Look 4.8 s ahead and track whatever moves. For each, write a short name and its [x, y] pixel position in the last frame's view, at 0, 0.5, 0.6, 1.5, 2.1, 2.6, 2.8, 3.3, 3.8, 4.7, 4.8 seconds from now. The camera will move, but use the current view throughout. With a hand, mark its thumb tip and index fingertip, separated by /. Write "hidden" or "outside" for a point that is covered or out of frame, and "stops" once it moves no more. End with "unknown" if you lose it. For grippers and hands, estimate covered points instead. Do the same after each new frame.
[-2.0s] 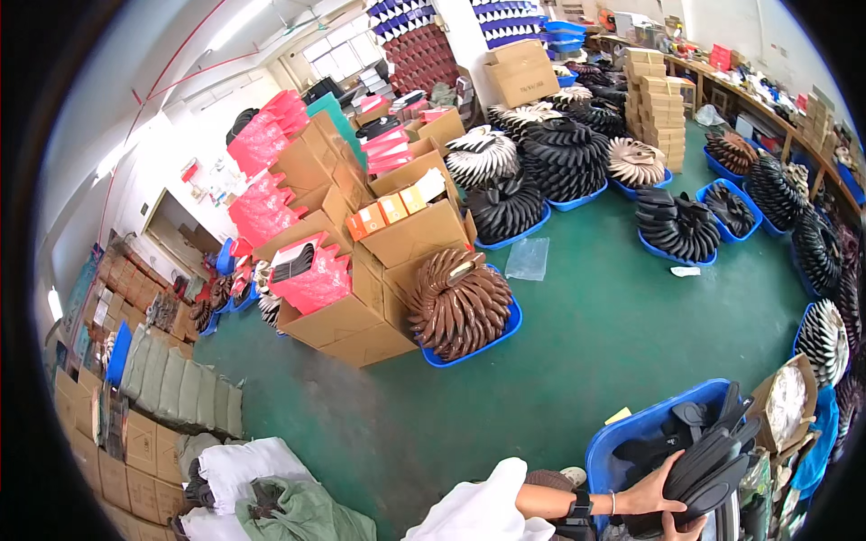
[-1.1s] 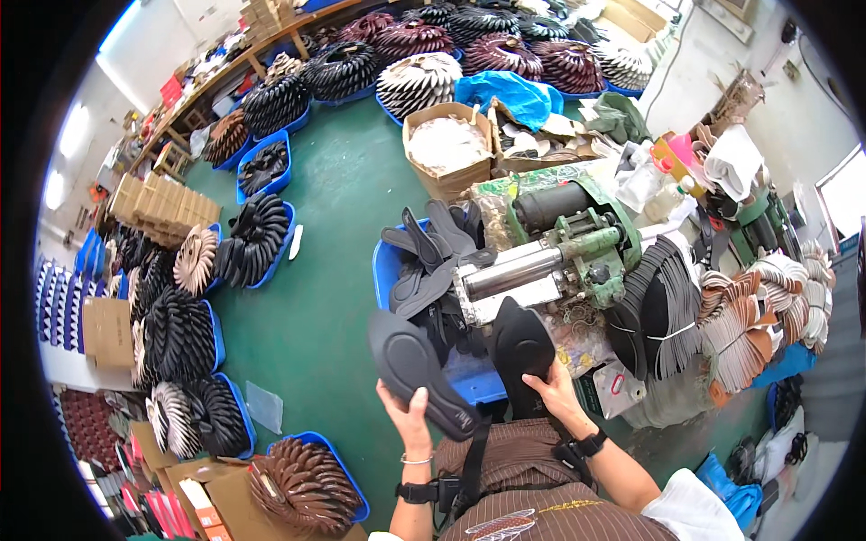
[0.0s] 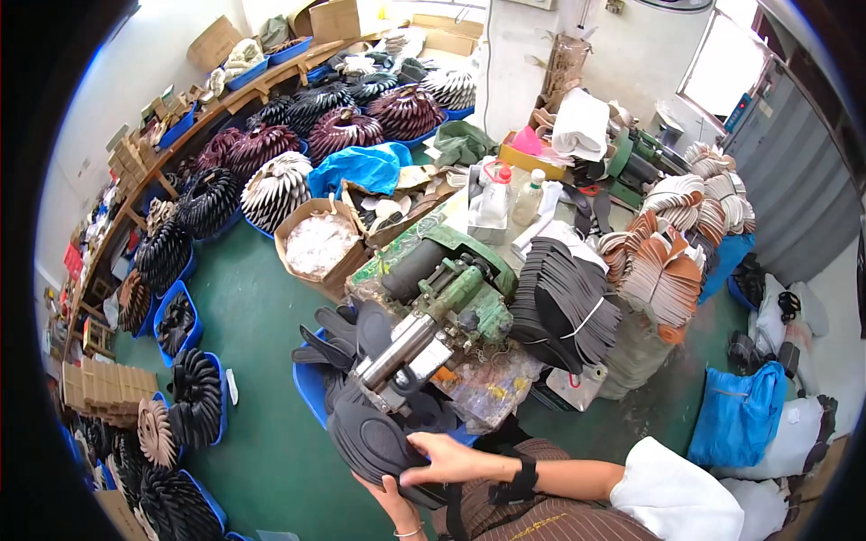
stack of black insoles: [379, 446] [393, 433] [393, 435] [385, 457] [389, 439] [415, 439] [410, 444] [392, 458] [399, 434] [410, 425] [408, 428]
black insole: hidden [410, 418] [411, 416] [425, 383] [363, 326] hidden hidden hidden hidden hidden hidden
black insole: hidden hidden hidden hidden hidden [454, 416] [447, 428] [425, 389] hidden hidden hidden
left hand: [386, 477]/[355, 460] [417, 464]/[391, 442] [419, 464]/[392, 441] [403, 480]/[390, 456] [419, 456]/[390, 446] [427, 460]/[400, 446] [425, 461]/[397, 444] [402, 470]/[386, 451] [430, 445]/[413, 432] [439, 432]/[418, 428] [440, 431]/[415, 426]
right hand: [403, 471]/[406, 439] [430, 450]/[435, 393] [432, 446]/[433, 391] [441, 398]/[437, 382] [424, 455]/[417, 442] [465, 441]/[453, 424] [460, 447]/[447, 427] [445, 412]/[434, 385] [449, 392]/[463, 399] [447, 382]/[449, 381] [444, 395]/[446, 393]

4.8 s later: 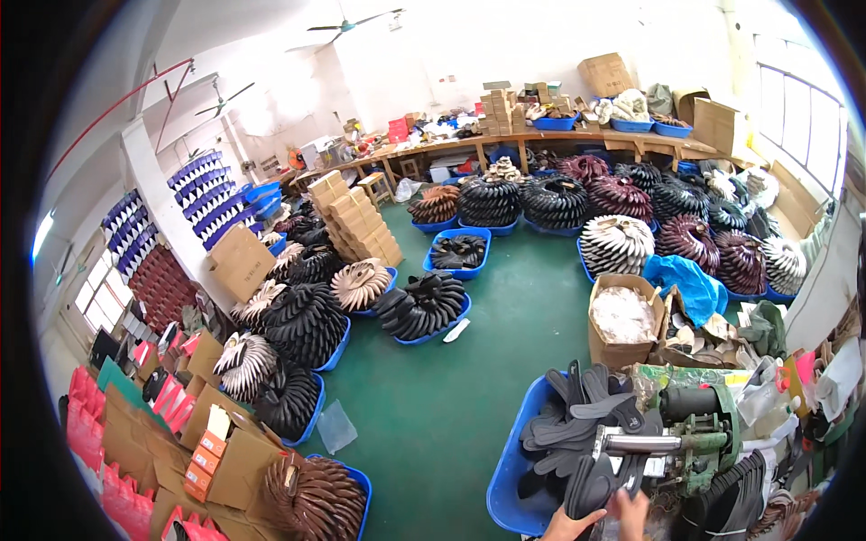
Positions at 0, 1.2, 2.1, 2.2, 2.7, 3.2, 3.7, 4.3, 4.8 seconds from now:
pile of loose black insoles: [572, 418] [572, 418] [572, 418] [572, 418] [593, 409] [590, 412] [567, 435] [572, 426] [572, 429]
black insole: hidden [634, 492] [622, 482] [635, 440] [635, 440] [635, 440] hidden hidden hidden
left hand: [604, 511]/[589, 493] [583, 495]/[592, 505] [552, 480]/[551, 464] [537, 480]/[536, 465] [609, 395]/[604, 378] [631, 406]/[632, 377] [550, 494]/[570, 474] [543, 496]/[551, 481] outside/[630, 537]
right hand: [620, 495]/[621, 495] [643, 492]/[641, 499] [629, 494]/[624, 500] [619, 507]/[612, 512] outside outside outside outside [711, 531]/[752, 507]

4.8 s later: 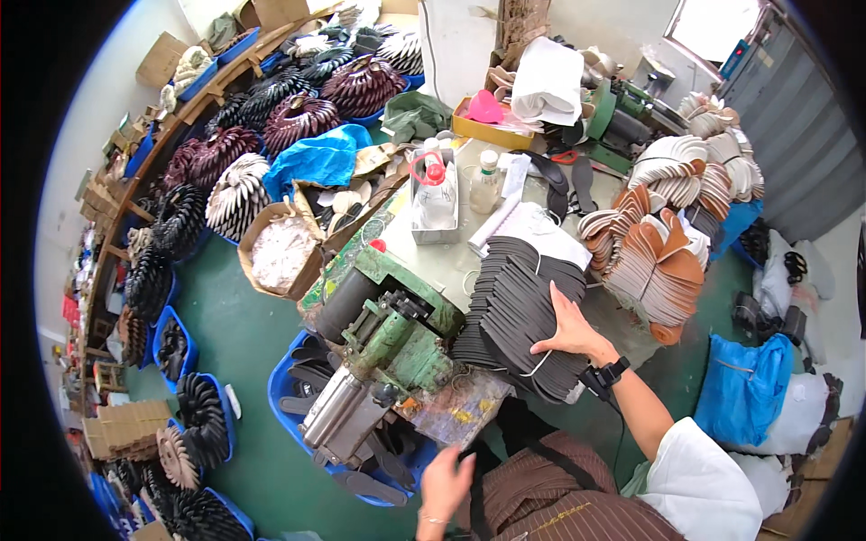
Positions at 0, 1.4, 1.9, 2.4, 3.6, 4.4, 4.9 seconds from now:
stack of black insoles: [534, 318] [611, 248] [431, 448] [353, 507] [320, 505] [332, 512] [337, 502]
black insole: hidden hidden hidden hidden [385, 480] [372, 436] [322, 416]
left hand: [473, 460]/[459, 445] [534, 344]/[529, 315] [454, 488]/[378, 444] [406, 523]/[340, 512] [335, 521]/[311, 510] [349, 530]/[320, 518] [366, 515]/[324, 507]
right hand: [533, 352]/[555, 283] [637, 237]/[602, 239] [464, 459]/[455, 409] [402, 528]/[390, 485] [412, 485]/[403, 454] [391, 442]/[383, 420] [372, 505]/[374, 490]

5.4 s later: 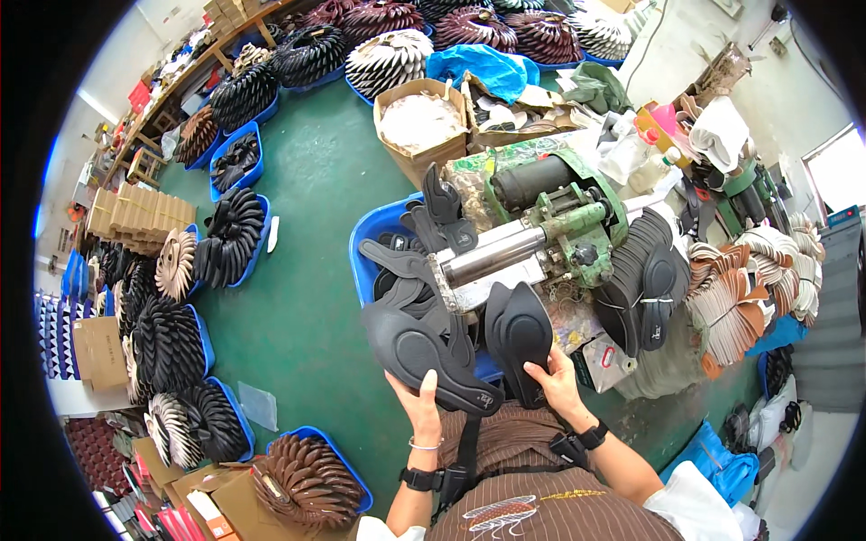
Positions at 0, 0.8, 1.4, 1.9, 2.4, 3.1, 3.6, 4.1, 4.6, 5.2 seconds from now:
stack of black insoles: [422, 357] [445, 354] [457, 342] [402, 373] [414, 378] [437, 350] [416, 358] [426, 369] [446, 362] [452, 355]
black insole: [521, 338] [472, 225] hidden hidden hidden hidden hidden hidden hidden hidden
black insole: hidden hidden [492, 324] [517, 282] [504, 324] hidden hidden hidden hidden hidden
black insole: hidden hidden hidden hidden hidden [459, 339] [506, 338] [516, 331] [510, 307] [481, 252]
left hand: [432, 373]/[392, 354] [460, 378]/[413, 351] [472, 376]/[413, 354] [392, 399]/[380, 364] [391, 416]/[435, 366] [462, 378]/[441, 355] [446, 378]/[420, 353] [422, 390]/[433, 358] [454, 388]/[444, 357] [474, 378]/[454, 352]
right hand: [523, 362]/[526, 334] [466, 398]/[480, 350] [491, 368]/[508, 327] [516, 317]/[527, 283] [508, 343]/[506, 321] [467, 388]/[484, 352] [516, 368]/[522, 341] [527, 340]/[537, 312] [517, 310]/[508, 312] [491, 361]/[493, 357]

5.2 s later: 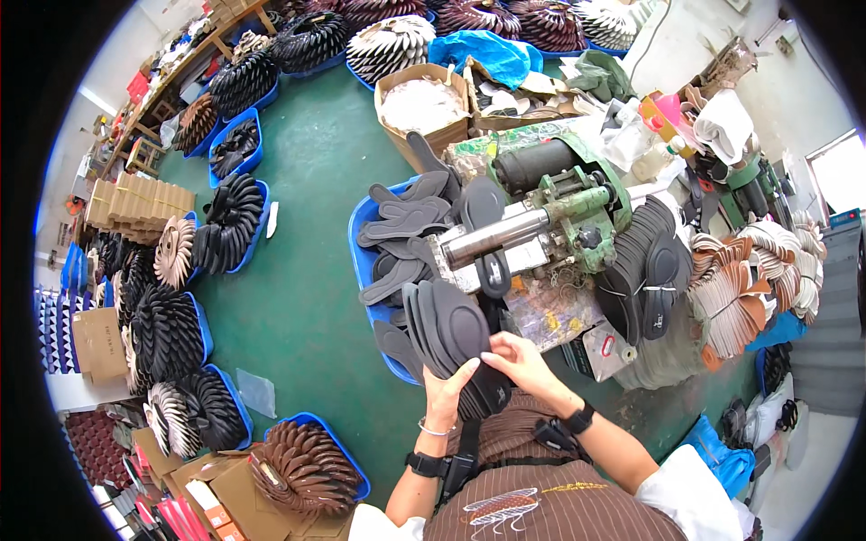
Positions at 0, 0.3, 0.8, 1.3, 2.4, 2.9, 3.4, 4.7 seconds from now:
black insole: hidden [510, 259] [494, 229] hidden hidden hidden hidden hidden
left hand: [476, 362]/[456, 335] [468, 359]/[459, 336] [475, 356]/[464, 337] [466, 353]/[458, 335] [459, 347]/[465, 333] [451, 344]/[467, 332] [468, 340]/[464, 320] [423, 345]/[423, 330]
right hand: [493, 345]/[495, 341] [512, 306]/[513, 305] [496, 334]/[494, 336] [524, 318]/[531, 314] [499, 326]/[500, 326] [504, 335]/[520, 342] [520, 329]/[516, 324] [615, 349]/[626, 337]

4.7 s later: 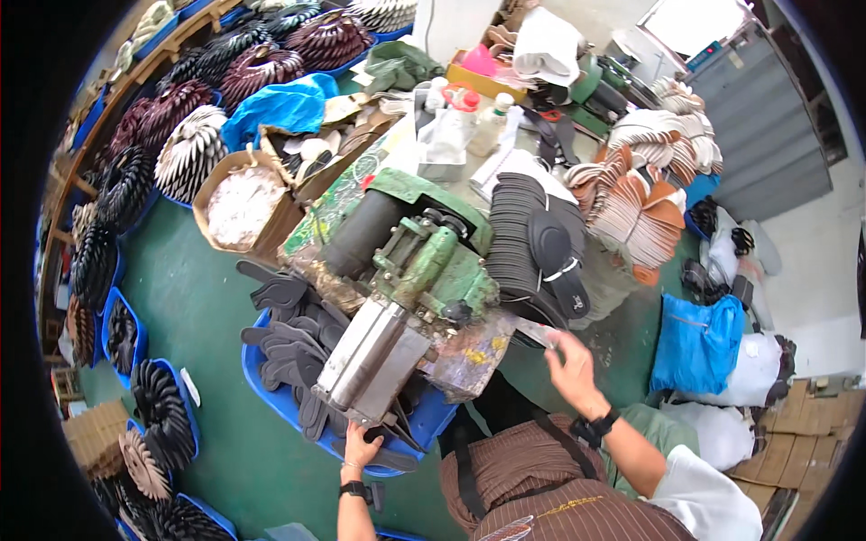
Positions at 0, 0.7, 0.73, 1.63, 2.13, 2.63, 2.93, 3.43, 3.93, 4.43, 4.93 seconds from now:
stack of black insoles: [541, 260] [521, 304] [510, 320] [497, 442] [406, 464] [371, 484] [384, 478] [395, 471] [398, 464] stops
black insole: hidden hidden hidden hidden [445, 440] [413, 366] [436, 397] [417, 394] [376, 370] hidden hidden
left hand: [382, 439]/[373, 425] [515, 408]/[465, 366] [528, 392]/[483, 352] [555, 449]/[493, 448] [459, 481]/[419, 470] [380, 510]/[373, 469] [398, 502]/[381, 465] [435, 485]/[402, 466] [416, 473]/[402, 455] [409, 469]/[397, 449] [396, 466]/[395, 440]
right hand: [550, 353]/[554, 336] [551, 340]/[574, 287] [557, 356]/[573, 305] [556, 452]/[518, 409] [466, 470]/[447, 426] [433, 388]/[424, 358] [446, 398]/[437, 368] [422, 396]/[417, 393] [415, 416]/[412, 414] [432, 429]/[436, 422] [437, 397]/[453, 397]

